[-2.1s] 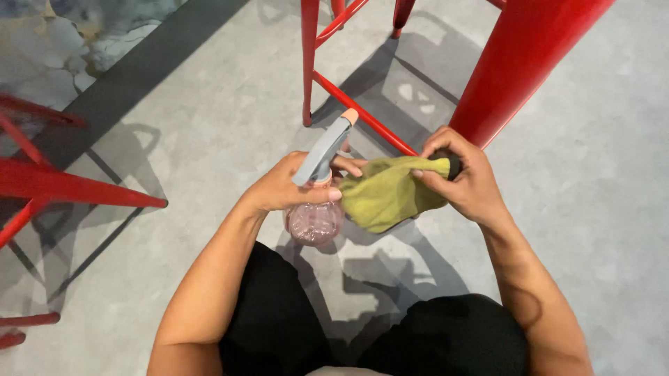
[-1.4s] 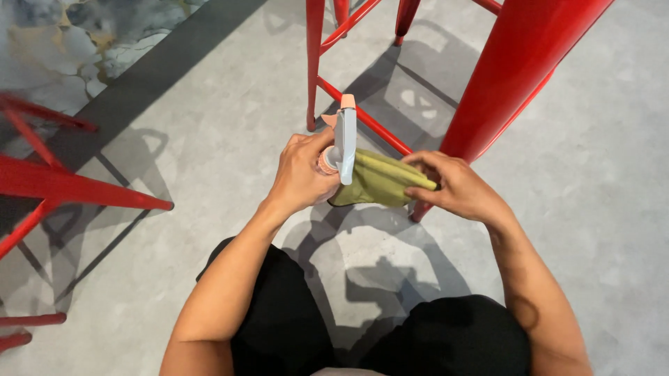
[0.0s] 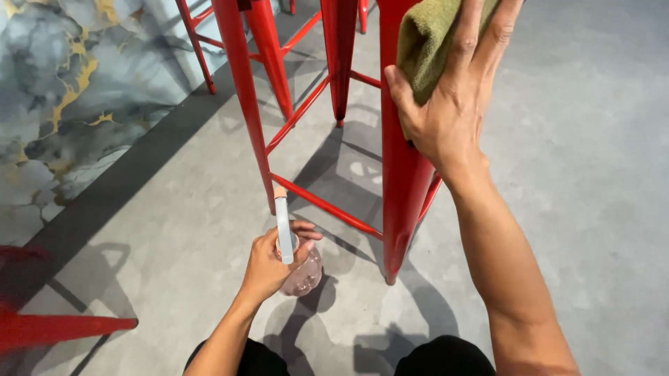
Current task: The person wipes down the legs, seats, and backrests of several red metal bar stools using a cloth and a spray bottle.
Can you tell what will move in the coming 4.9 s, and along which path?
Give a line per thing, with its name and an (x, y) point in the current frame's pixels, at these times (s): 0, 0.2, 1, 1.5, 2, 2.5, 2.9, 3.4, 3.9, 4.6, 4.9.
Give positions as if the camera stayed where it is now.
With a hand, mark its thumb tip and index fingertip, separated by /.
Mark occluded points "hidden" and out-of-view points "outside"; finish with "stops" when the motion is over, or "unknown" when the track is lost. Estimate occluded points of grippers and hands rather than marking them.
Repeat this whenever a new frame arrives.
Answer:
pink spray bottle with gray trigger head: (294, 254) (295, 253) (298, 244) (291, 245) (263, 257) (273, 300) (228, 310) (234, 301) (238, 297) (267, 245) (274, 231)
yellow-green cloth with dark trim: (429, 47) (428, 120) (414, 171) (407, 52) (362, 232) (315, 201) (338, 207) (322, 206) (297, 192) (432, 124) (406, 188)
left hand: (310, 246)/(310, 229) (313, 245)/(313, 228) (317, 243)/(315, 228) (313, 251)/(301, 236) (280, 243)/(271, 239) (298, 305)/(284, 299) (254, 311)/(241, 310) (259, 301)/(243, 299) (265, 296)/(251, 291) (288, 240)/(276, 237) (294, 227)/(282, 223)
right hand: (403, 91)/(468, 23) (378, 161)/(382, 132) (378, 192)/(389, 169) (392, 81)/(424, 13) (367, 257)/(346, 237) (304, 199)/(316, 186) (338, 207)/(336, 186) (328, 207)/(318, 186) (308, 199)/(289, 174) (425, 163)/(435, 125) (380, 204)/(402, 191)

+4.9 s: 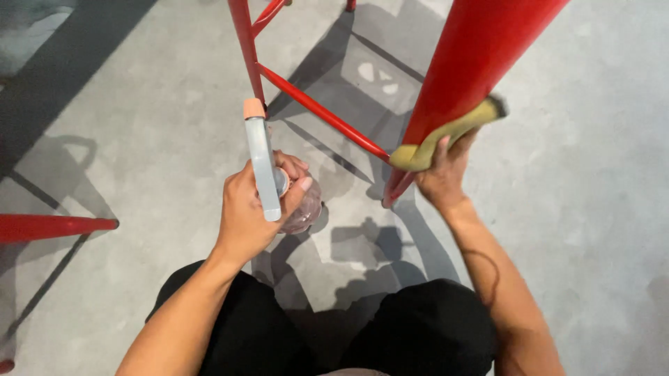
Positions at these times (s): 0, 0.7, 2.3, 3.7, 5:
pink spray bottle with gray trigger head: (280, 185) (276, 204) (285, 249) (338, 234) (325, 241)
yellow-green cloth with dark trim: (447, 136) (449, 142) hidden hidden outside
left hand: (308, 182)/(291, 175) (304, 201)/(289, 195) (310, 259)/(294, 249) (366, 241)/(350, 232) (352, 246)/(338, 239)
right hand: (406, 150)/(446, 142) (421, 155)/(466, 133) unknown

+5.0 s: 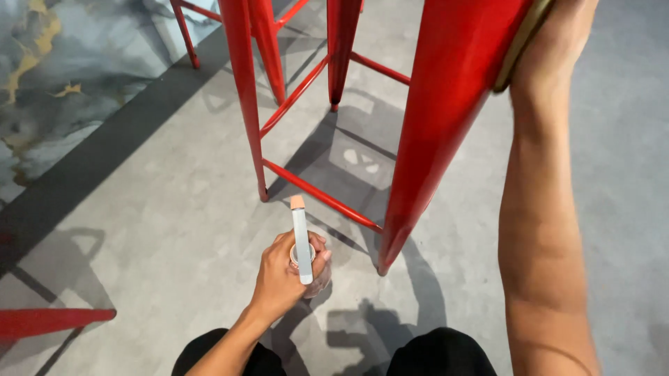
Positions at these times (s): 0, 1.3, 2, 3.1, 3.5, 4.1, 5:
pink spray bottle with gray trigger head: (305, 254) (309, 279) (277, 252) (287, 214) (282, 219) (279, 220) (259, 227)
yellow-green cloth with dark trim: (523, 44) hidden (430, 48) (363, 205) (414, 163) (414, 171) (377, 212)
left hand: (328, 255)/(317, 251) (330, 289)/(304, 290) (302, 253)/(288, 247) (313, 216)/(298, 212) (307, 220)/(292, 218) (310, 220)/(289, 222) (279, 234)/(261, 219)
right hand: (532, 7)/outside (339, 111)/(334, 73) (421, 92)/(454, 28) (359, 219)/(343, 212) (401, 176)/(394, 155) (405, 135)/(413, 115) (372, 228)/(358, 221)

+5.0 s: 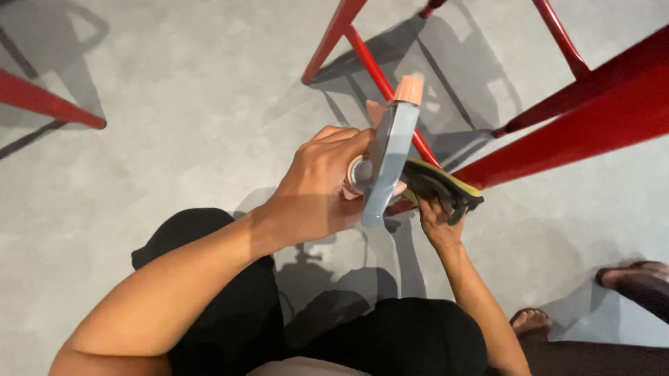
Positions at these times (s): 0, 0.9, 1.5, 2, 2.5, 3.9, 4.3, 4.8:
pink spray bottle with gray trigger head: (380, 167) (345, 176) (391, 204) (402, 242) (269, 259) hidden hidden hidden
yellow-green cloth with dark trim: (441, 188) (417, 105) (450, 169) (393, 118) (355, 151) hidden hidden hidden
left hand: (401, 196)/(390, 159) (347, 211)/(337, 172) (400, 238)/(392, 192) (415, 276)/(385, 237) (361, 227)/(321, 237) unknown
right hand: (422, 198)/(416, 182) (401, 127)/(437, 88) (445, 175)/(467, 137) (394, 126)/(417, 116) (369, 201)/(350, 152) unknown

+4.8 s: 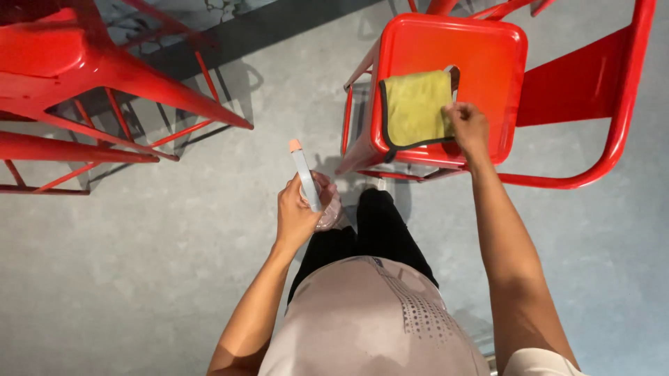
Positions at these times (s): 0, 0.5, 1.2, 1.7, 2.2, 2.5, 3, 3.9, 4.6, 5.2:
pink spray bottle with gray trigger head: (316, 193) (349, 165) (372, 136) (373, 180) (332, 218) (342, 228) (384, 264) (481, 267) (414, 272) (336, 222)
yellow-green cloth with dark trim: (417, 109) (407, 115) (400, 114) (395, 143) (437, 128) (409, 86) (408, 163) (558, 64) (516, 80) (452, 79)
red metal bar stool with backrest: (481, 94) (481, 94) (481, 94) (481, 94) (481, 94) (481, 94) (481, 94) (490, 183) (488, 174) (397, 134)
left hand: (335, 187)/(324, 183) (366, 163)/(357, 154) (392, 124)/(389, 114) (392, 170)/(397, 138) (341, 215)/(342, 197) (354, 223)/(351, 213) (395, 259)/(395, 253) (490, 263)/(475, 241) (411, 254)/(400, 251) (340, 209)/(325, 200)
right hand: (449, 106)/(453, 110) (424, 115)/(434, 109) (415, 116)/(410, 85) (415, 132)/(394, 107) (404, 156)/(402, 124) (375, 100)/(372, 72) (383, 168)/(371, 157) (528, 106)/(508, 90) (512, 129)/(491, 119) (455, 98)/(430, 88)

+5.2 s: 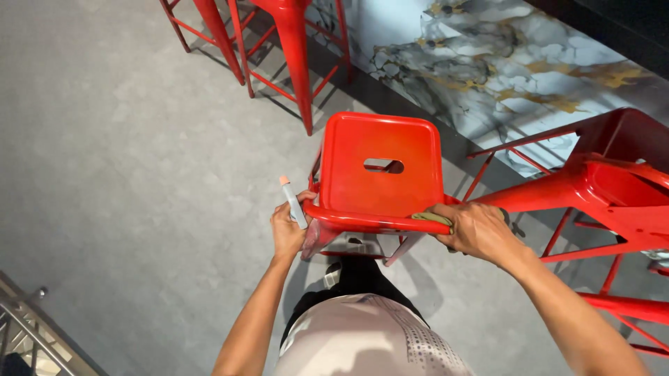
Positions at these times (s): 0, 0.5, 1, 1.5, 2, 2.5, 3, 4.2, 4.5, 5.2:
pink spray bottle with gray trigger head: (301, 214) (316, 148) (358, 87) (360, 82) (339, 92) (327, 153) (328, 160) (351, 124) (345, 126) (354, 134)
yellow-green cloth with dark trim: (444, 219) (473, 176) (513, 146) (506, 128) (480, 104) (402, 82) (466, 115) (423, 94) (476, 136) (430, 99)
red metal bar stool with backrest: (378, 186) (394, 117) (441, 49) (437, 35) (423, 19) stops
left hand: (311, 211)/(311, 197) (323, 150)/(329, 133) (367, 89)/(374, 77) (367, 85)/(373, 75) (347, 92)/(357, 82) (344, 155)/(343, 151) (349, 167)/(342, 160) (351, 135)/(362, 123) (346, 134)/(354, 125) (352, 143)/(361, 133)
right hand: (435, 230)/(429, 210) (449, 190)/(439, 166) (467, 151)/(463, 127) (469, 131)/(460, 108) (439, 112)/(449, 80) (376, 90)/(378, 52) (444, 124)/(448, 94) (391, 103)/(404, 75) (447, 136)/(468, 129) (390, 98)/(407, 87)

